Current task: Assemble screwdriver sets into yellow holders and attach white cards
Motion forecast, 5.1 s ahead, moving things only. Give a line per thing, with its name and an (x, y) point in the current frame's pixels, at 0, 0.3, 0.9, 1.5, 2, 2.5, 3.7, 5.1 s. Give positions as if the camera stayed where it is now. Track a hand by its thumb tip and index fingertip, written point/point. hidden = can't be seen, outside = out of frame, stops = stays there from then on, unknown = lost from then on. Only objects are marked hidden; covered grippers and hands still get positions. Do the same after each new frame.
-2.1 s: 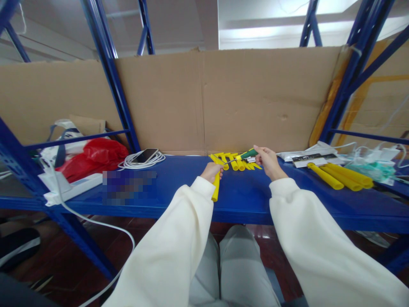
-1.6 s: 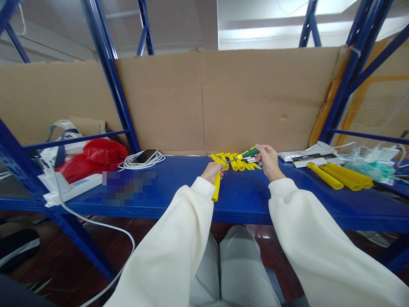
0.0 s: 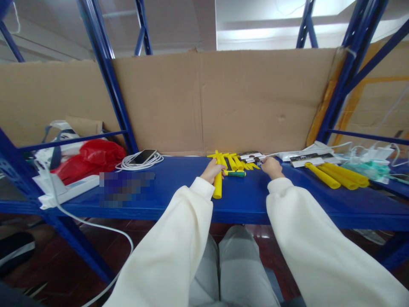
yellow T-shaped scraper: (219, 177) (218, 173) (229, 171) (229, 165) (227, 164) (228, 164) (230, 161) (225, 174)
left hand: (225, 167)/(224, 159) (223, 165)/(224, 152) (229, 174)/(238, 168) (225, 170)/(234, 164) (224, 169)/(232, 163) (224, 170)/(233, 164) (223, 171)/(236, 158) (233, 172)/(228, 156)
right hand: (262, 167)/(259, 164) (263, 167)/(260, 165) (262, 167)/(259, 165) (245, 161)/(246, 162) (234, 164)/(235, 166) (234, 165)/(235, 168) (237, 155)/(240, 160) (265, 167)/(261, 164)

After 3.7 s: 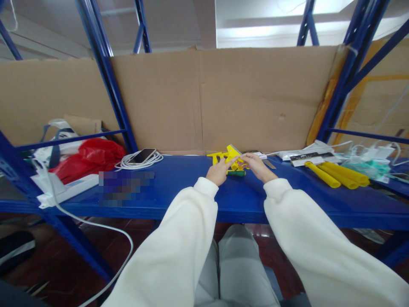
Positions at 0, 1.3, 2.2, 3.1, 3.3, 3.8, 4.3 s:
yellow T-shaped scraper: (230, 160) (225, 173) stops
left hand: (223, 170)/(236, 157) (233, 172)/(228, 155) (232, 171)/(227, 156) (235, 172)/(233, 156) stops
right hand: (237, 155)/(240, 160) (265, 166)/(261, 163) (258, 164)/(257, 164) (235, 156)/(238, 156) stops

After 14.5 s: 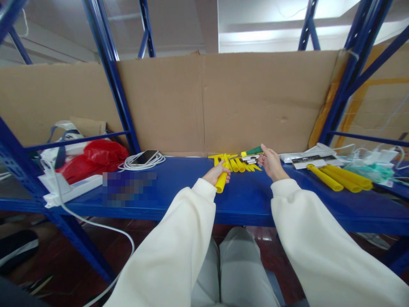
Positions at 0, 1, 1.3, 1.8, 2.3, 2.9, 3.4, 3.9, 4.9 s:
green and yellow screwdriver: (250, 153) (249, 153) (249, 153) (250, 155) (251, 154) (251, 154) (251, 153) (254, 160) (243, 175)
left hand: (231, 172)/(224, 160) (229, 173)/(223, 160) (230, 173)/(224, 160) (230, 173)/(226, 161) (231, 172)/(227, 160) (232, 170)/(225, 157) (232, 169)/(226, 155) (223, 164)/(214, 152) (227, 166)/(219, 158)
right hand: (260, 141)/(264, 151) (260, 142)/(265, 152) (259, 141)/(265, 153) (258, 142)/(264, 153) (258, 142)/(263, 151) (260, 141)/(264, 151) (260, 142)/(264, 151) (260, 148)/(264, 156) (259, 164)/(257, 163)

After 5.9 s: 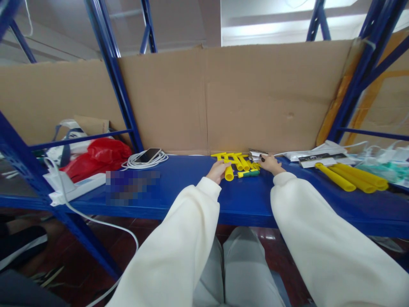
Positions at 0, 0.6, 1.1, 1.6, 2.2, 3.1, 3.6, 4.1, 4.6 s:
black and white card sleeve: (258, 155) (259, 155) (257, 154) (261, 153) (261, 155) (263, 148) (243, 150) (240, 154) (236, 152)
left hand: (230, 163)/(232, 160) (232, 163)/(231, 159) (232, 163)/(230, 159) (231, 163)/(230, 158) (231, 163)/(230, 159) (232, 163)/(231, 157) (232, 162)/(232, 158) (232, 159)/(231, 159) (224, 155)/(222, 155)
right hand: (257, 161)/(258, 156) (258, 160)/(259, 153) (255, 159)/(259, 154) (259, 151)/(261, 150) (257, 155)/(259, 155) (259, 150)/(268, 148) (239, 154)/(251, 146) (236, 159)/(249, 147) (243, 154)/(247, 152)

